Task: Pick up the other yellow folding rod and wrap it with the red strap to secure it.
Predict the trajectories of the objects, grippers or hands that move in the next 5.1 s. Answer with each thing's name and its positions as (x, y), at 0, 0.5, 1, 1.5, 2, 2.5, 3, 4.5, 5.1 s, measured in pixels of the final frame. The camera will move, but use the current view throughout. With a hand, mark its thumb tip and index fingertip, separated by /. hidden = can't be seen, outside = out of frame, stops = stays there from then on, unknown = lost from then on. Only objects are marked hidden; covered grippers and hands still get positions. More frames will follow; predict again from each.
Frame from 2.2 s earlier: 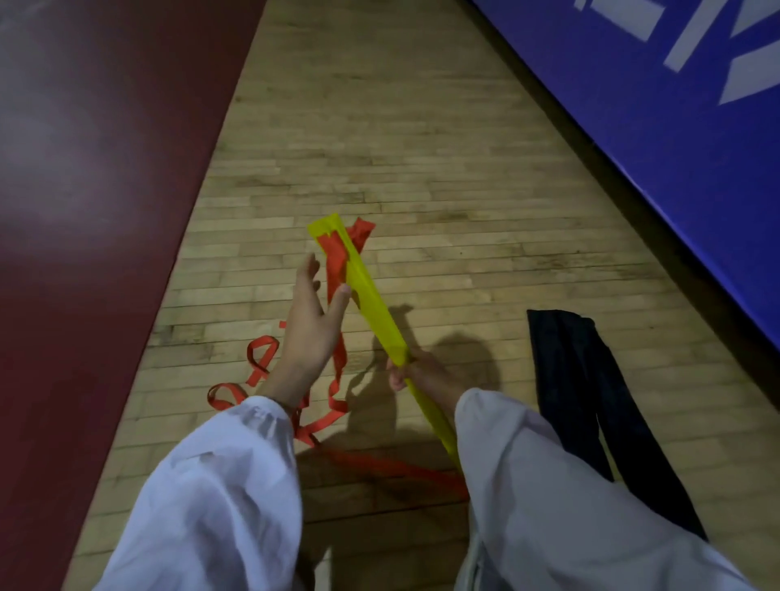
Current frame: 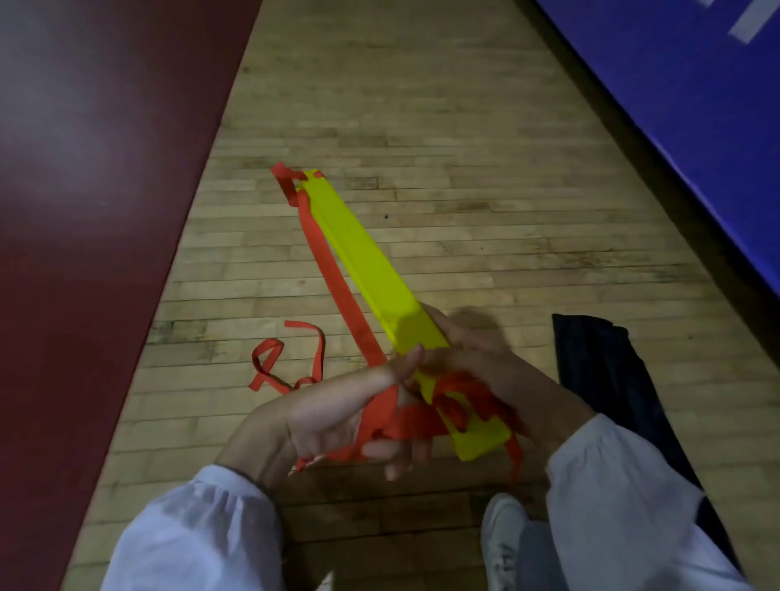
yellow folding rod: (392, 307) (377, 269) (369, 287) (347, 249) (454, 284) (464, 277) (483, 247) (449, 272) (447, 271)
red strap: (380, 408) (386, 386) (384, 392) (365, 362) (421, 398) (422, 438) (452, 392) (435, 422) (458, 426)
left hand: (424, 342)/(429, 460) (439, 410)/(422, 431) (427, 394)/(409, 430) (417, 373)/(398, 397) (467, 443)/(470, 432) (451, 401)/(446, 447) (449, 391)/(455, 394) (471, 447)/(441, 429) (486, 407)/(467, 414)
right hand: (413, 362)/(392, 305) (410, 305)/(385, 275) (380, 334)/(381, 299) (398, 318)/(397, 279) (441, 294)/(412, 294) (436, 303)/(434, 310) (498, 255)/(476, 265) (444, 269)/(452, 259) (441, 278)/(459, 257)

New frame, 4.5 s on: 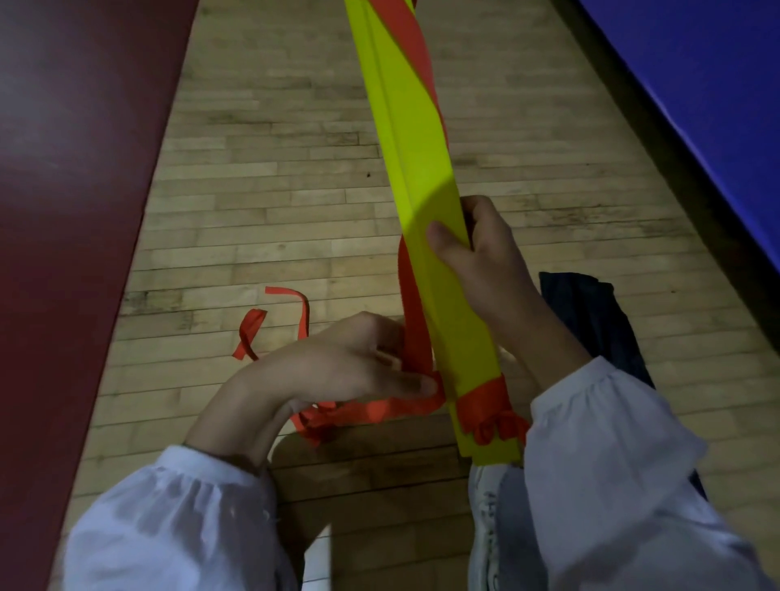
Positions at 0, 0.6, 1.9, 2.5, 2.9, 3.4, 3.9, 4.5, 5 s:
yellow folding rod: (431, 219) (430, 218) (446, 252) (424, 237) (447, 268) (439, 243) (431, 249) (468, 249) (453, 243)
red strap: (417, 378) (443, 381) (430, 396) (429, 397) (439, 402) (423, 387) (442, 410) (455, 419) (473, 387)
left hand: (456, 402)/(426, 386) (471, 361)/(452, 370) (478, 330)/(465, 402) (468, 355)/(447, 394) (496, 358)/(479, 417) (460, 322)/(452, 413) (458, 381)/(447, 414) (492, 383)/(441, 438) (499, 374)/(450, 414)
right hand: (426, 215)/(434, 205) (423, 226)/(442, 202) (410, 259)/(392, 225) (422, 204)/(391, 230) (449, 216)/(401, 232) (419, 239)/(398, 235) (398, 255)/(401, 248) (429, 230)/(421, 250) (416, 247)/(429, 267)

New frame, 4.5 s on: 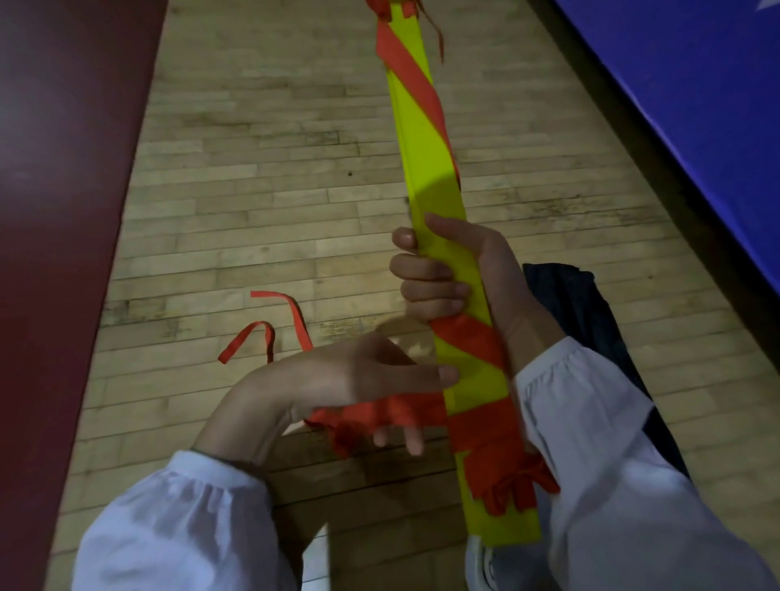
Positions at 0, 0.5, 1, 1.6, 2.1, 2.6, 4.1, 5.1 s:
yellow folding rod: (445, 244) (431, 238) (438, 238) (425, 233) (408, 242) (438, 247) (463, 252) (431, 258)
red strap: (439, 409) (456, 379) (453, 360) (453, 361) (448, 369) (462, 371) (473, 377) (457, 372)
left hand: (472, 373)/(427, 430) (480, 364)/(435, 405) (471, 363)/(443, 391) (471, 371)/(427, 413) (451, 364)/(432, 393) (459, 382)/(453, 405) (492, 374)/(467, 402) (455, 354)/(436, 389)
right hand: (406, 227)/(399, 247) (396, 244)/(410, 263) (461, 176)/(397, 242) (414, 210)/(379, 208) (387, 237)/(387, 238) (449, 181)/(389, 222) (459, 185)/(431, 207) (397, 225)/(386, 227)

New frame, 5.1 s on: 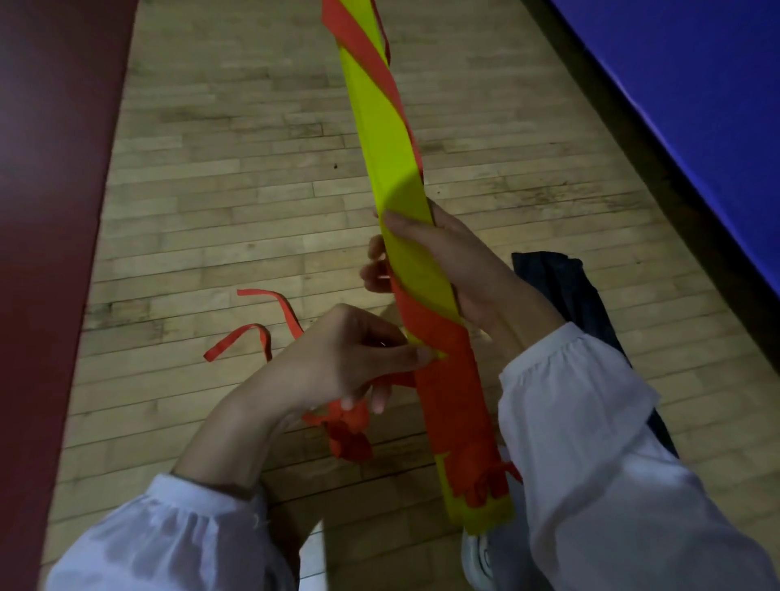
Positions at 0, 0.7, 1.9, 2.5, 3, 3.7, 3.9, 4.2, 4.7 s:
yellow folding rod: (412, 250) (403, 251) (409, 282) (401, 277) (359, 189) (346, 144) (338, 180) (338, 203) (336, 213)
red strap: (441, 366) (434, 390) (450, 389) (440, 393) (454, 331) (409, 287) (409, 322) (415, 316) (388, 306)
left hand: (439, 347)/(420, 384) (414, 396)/(400, 409) (459, 348)/(442, 412) (435, 351)/(426, 374) (431, 305)/(428, 329) (389, 357)/(394, 355) (405, 378)/(407, 353) (422, 295)/(412, 353) (397, 255)/(411, 317)
right hand: (377, 217)/(365, 219) (364, 243)/(379, 261) (375, 222)/(360, 232) (369, 227)/(357, 232) (421, 342)/(404, 331) (409, 284)/(417, 284) (418, 323)/(416, 327) (416, 343)/(405, 316) (414, 323)/(403, 314)

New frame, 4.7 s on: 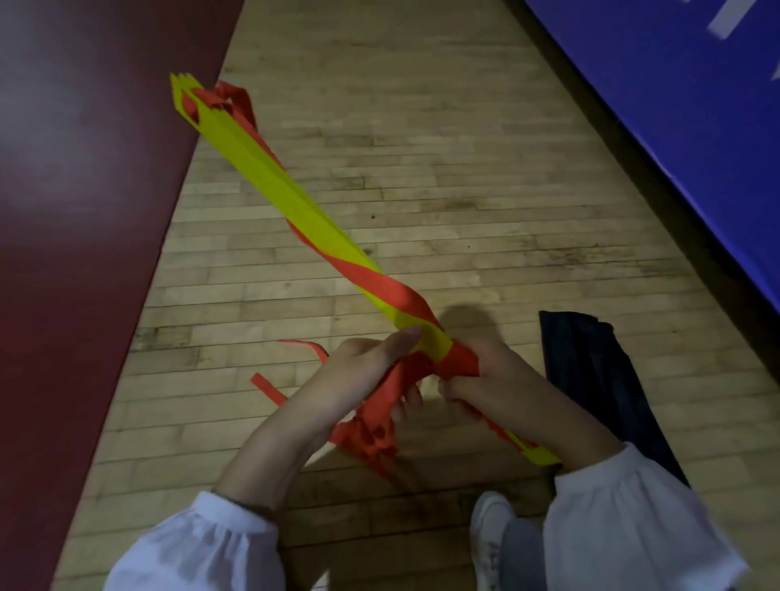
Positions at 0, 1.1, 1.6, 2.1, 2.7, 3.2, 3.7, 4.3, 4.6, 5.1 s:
yellow folding rod: (372, 280) (345, 285) (357, 277) (342, 286) (344, 273) (345, 299) (347, 297) (330, 292) (328, 302) (336, 272)
red strap: (412, 368) (400, 340) (411, 342) (410, 346) (397, 355) (411, 351) (419, 364) (395, 355) (393, 368) (403, 336)
left hand: (423, 324)/(433, 382) (406, 335)/(406, 373) (405, 331)/(415, 365) (408, 316)/(414, 365) (409, 321)/(420, 359) (393, 344)/(412, 365) (400, 362)/(415, 375) (408, 315)/(414, 369) (409, 319)/(414, 372) (397, 314)/(407, 369)
right hand: (435, 386)/(425, 376) (411, 368)/(410, 338) (414, 364)/(429, 317) (416, 366)/(430, 332) (407, 369)/(410, 327) (411, 355)/(411, 321) (413, 380)/(421, 338) (414, 371)/(431, 346) (413, 385)/(419, 374) (428, 335)/(419, 327)

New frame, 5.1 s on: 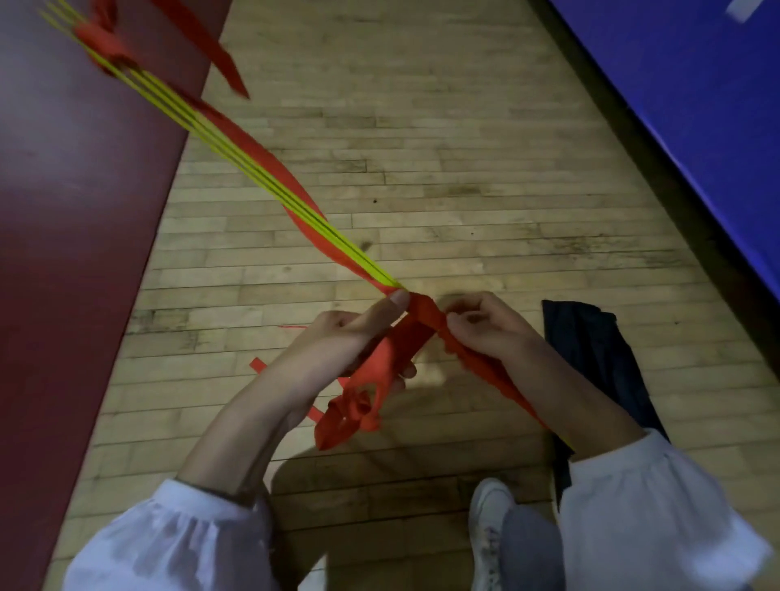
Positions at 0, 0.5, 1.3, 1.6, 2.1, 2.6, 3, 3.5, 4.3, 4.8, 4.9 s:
yellow folding rod: (347, 250) (369, 282) (460, 286) (549, 263) (511, 259) (558, 250) (547, 251) (641, 250) (402, 325) (406, 315) (406, 319)
red strap: (417, 319) (424, 343) (455, 348) (505, 334) (486, 327) (491, 307) (507, 323) (529, 296) (429, 396) (416, 366) (417, 365)
left hand: (414, 294)/(418, 354) (419, 332)/(422, 353) (381, 372)/(381, 379) (390, 386)/(386, 389) (362, 331)/(363, 333) (339, 348)/(279, 338) (378, 378)/(364, 350) (284, 344)/(268, 368) (444, 428)/(467, 417) (408, 380)/(420, 375) (405, 371)/(414, 379)
right hand: (443, 318)/(431, 311) (420, 349)/(425, 322) (486, 360)/(508, 341) (543, 337)/(566, 326) (514, 325)/(546, 312) (538, 311)/(563, 298) (530, 311)/(557, 303) (598, 297)/(625, 296) (435, 393)/(437, 371) (426, 361)/(416, 343) (426, 377)/(415, 351)

